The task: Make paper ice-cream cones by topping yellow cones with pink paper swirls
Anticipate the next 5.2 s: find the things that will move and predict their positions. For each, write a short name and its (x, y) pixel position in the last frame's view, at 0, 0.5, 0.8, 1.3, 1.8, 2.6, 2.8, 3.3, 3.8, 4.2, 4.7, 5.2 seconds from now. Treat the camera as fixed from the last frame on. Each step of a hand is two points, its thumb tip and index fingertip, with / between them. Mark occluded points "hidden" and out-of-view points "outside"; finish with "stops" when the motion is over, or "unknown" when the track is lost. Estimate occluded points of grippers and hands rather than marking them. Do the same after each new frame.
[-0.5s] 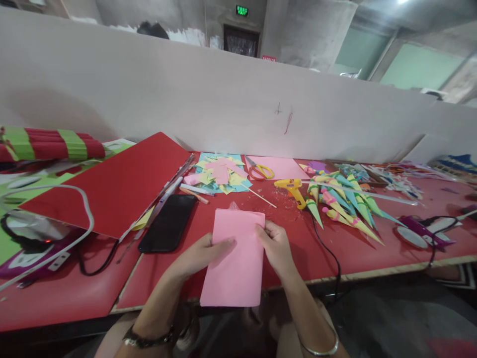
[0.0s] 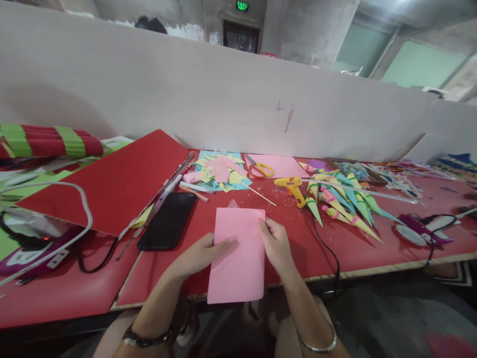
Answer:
pink paper sheet: (238, 255) (238, 255) (238, 258) (240, 258) (240, 258) (240, 251) (238, 251) (238, 249) (234, 242) (235, 244) (231, 256) (232, 248)
left hand: (240, 240)/(241, 247) (241, 238)/(241, 251) (237, 242)/(237, 256) (242, 246)/(238, 260) (244, 242)/(242, 252) (239, 237)/(237, 252) (237, 234)/(238, 247) (239, 239)/(239, 251) (236, 237)/(233, 246) (235, 235)/(236, 243) (228, 231)/(227, 229) (214, 219)/(207, 204)
right hand: (258, 221)/(252, 233) (261, 219)/(257, 236) (254, 226)/(252, 222) (266, 217)/(262, 230) (269, 215)/(271, 233) (261, 217)/(257, 232) (259, 218)/(260, 236) (260, 217)/(263, 236) (243, 233)/(248, 245) (252, 223)/(263, 241) (249, 226)/(260, 243) (248, 225)/(254, 241)

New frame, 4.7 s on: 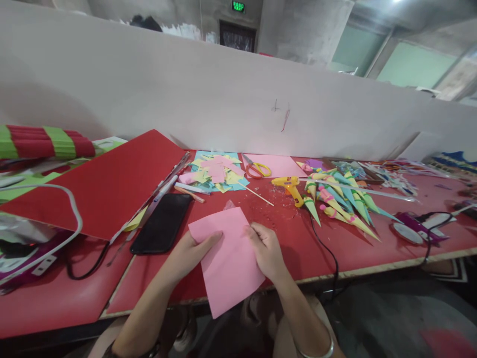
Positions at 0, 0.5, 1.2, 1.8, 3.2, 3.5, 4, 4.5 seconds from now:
pink paper sheet: (227, 259) (229, 250) (224, 286) (225, 285) (221, 261) (216, 282) (228, 268) (224, 271)
left hand: (224, 233)/(223, 230) (210, 221)/(203, 205) (216, 241)/(217, 249) (219, 245)/(220, 245) (203, 231)/(201, 238) (224, 240)/(226, 242) (210, 235)/(209, 245) (210, 232)/(213, 230)
right hand: (246, 227)/(257, 245) (245, 226)/(251, 243) (228, 250)/(239, 264) (233, 251)/(235, 267) (252, 227)/(248, 227) (235, 240)/(235, 250) (248, 231)/(248, 242) (245, 233)/(246, 244)

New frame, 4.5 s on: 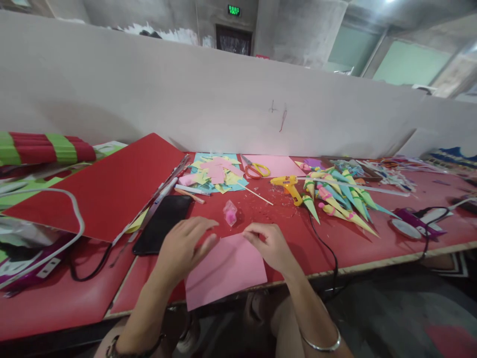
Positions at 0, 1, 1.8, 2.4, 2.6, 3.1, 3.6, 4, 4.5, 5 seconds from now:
pink paper sheet: (225, 270) (211, 242) (238, 243) (233, 249) (232, 249) (236, 227) (224, 278) (230, 275) (224, 259) (231, 265)
left hand: (210, 232)/(213, 230) (193, 223)/(194, 231) (240, 246)/(236, 235) (247, 270)/(238, 247) (247, 271)/(240, 245) (210, 227)/(213, 215) (212, 226)/(221, 220) (218, 220)/(221, 228) (209, 216)/(210, 221) (218, 219)/(211, 237)
right hand: (245, 232)/(246, 242) (260, 219)/(253, 221) (237, 238)/(234, 235) (228, 259)/(237, 247) (231, 261)/(237, 247) (252, 226)/(242, 230) (247, 245)/(230, 251) (260, 229)/(254, 230) (255, 225)/(250, 227) (259, 219)/(264, 236)

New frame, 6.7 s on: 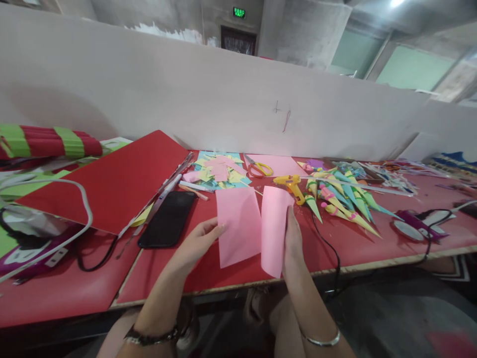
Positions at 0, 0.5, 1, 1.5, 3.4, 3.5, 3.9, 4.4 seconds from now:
pink paper sheet: (274, 231) (251, 216) (261, 213) (277, 206) (250, 233) (250, 233) (250, 229) (250, 221)
pink paper sheet: (238, 225) (204, 209) (205, 211) hidden (192, 215) stops
left hand: (231, 224)/(235, 225) (202, 211)/(199, 228) (192, 209)/(191, 224) unknown
right hand: (287, 207)/(273, 206) (263, 215)/(261, 209) (271, 210)/(266, 209) (288, 206)/(282, 204) unknown

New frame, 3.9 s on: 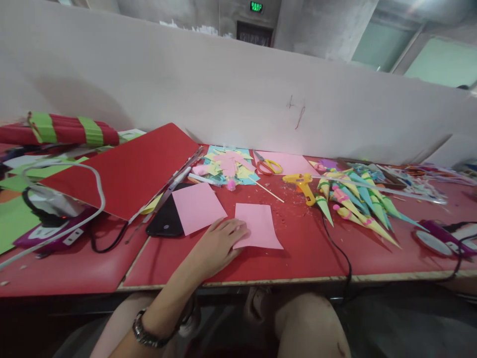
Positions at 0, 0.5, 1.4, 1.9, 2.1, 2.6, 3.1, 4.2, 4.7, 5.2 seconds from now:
pink paper sheet: (256, 226) (256, 218) (262, 242) (257, 241) (257, 240) (257, 239) (258, 238) (257, 236) (257, 234) (259, 228)
left hand: (242, 244)/(250, 234) (244, 239)/(255, 227) (248, 259)/(253, 230) (252, 257)/(252, 220) (251, 256)/(252, 221) (251, 255)/(252, 225) (249, 259)/(253, 228) (242, 266)/(256, 248) (238, 269)/(255, 236) (238, 271)/(254, 237)

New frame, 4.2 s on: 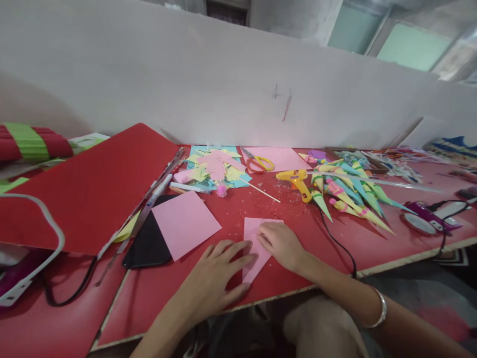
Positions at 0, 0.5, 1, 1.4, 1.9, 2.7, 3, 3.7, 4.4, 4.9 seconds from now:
pink paper sheet: (257, 245) (258, 243) (259, 236) (259, 234) (261, 228) (259, 230) (259, 230) (259, 233) (260, 229) (261, 229)
left hand: (246, 283)/(258, 258) (242, 287)/(255, 246) (241, 288)/(255, 246) (256, 280)/(257, 241) (258, 313)/(266, 263) (262, 323)/(266, 268) (265, 314)/(266, 266) (258, 268)/(254, 232) (258, 271)/(254, 231) (257, 272)/(253, 231)
right hand: (258, 234)/(262, 242) (264, 263)/(252, 252) (271, 296)/(254, 279) (273, 285)/(255, 274) (275, 282)/(257, 270) (260, 229)/(256, 222) (258, 222)/(261, 224) (259, 225)/(259, 223) (273, 231)/(269, 212) (282, 219)/(273, 213)

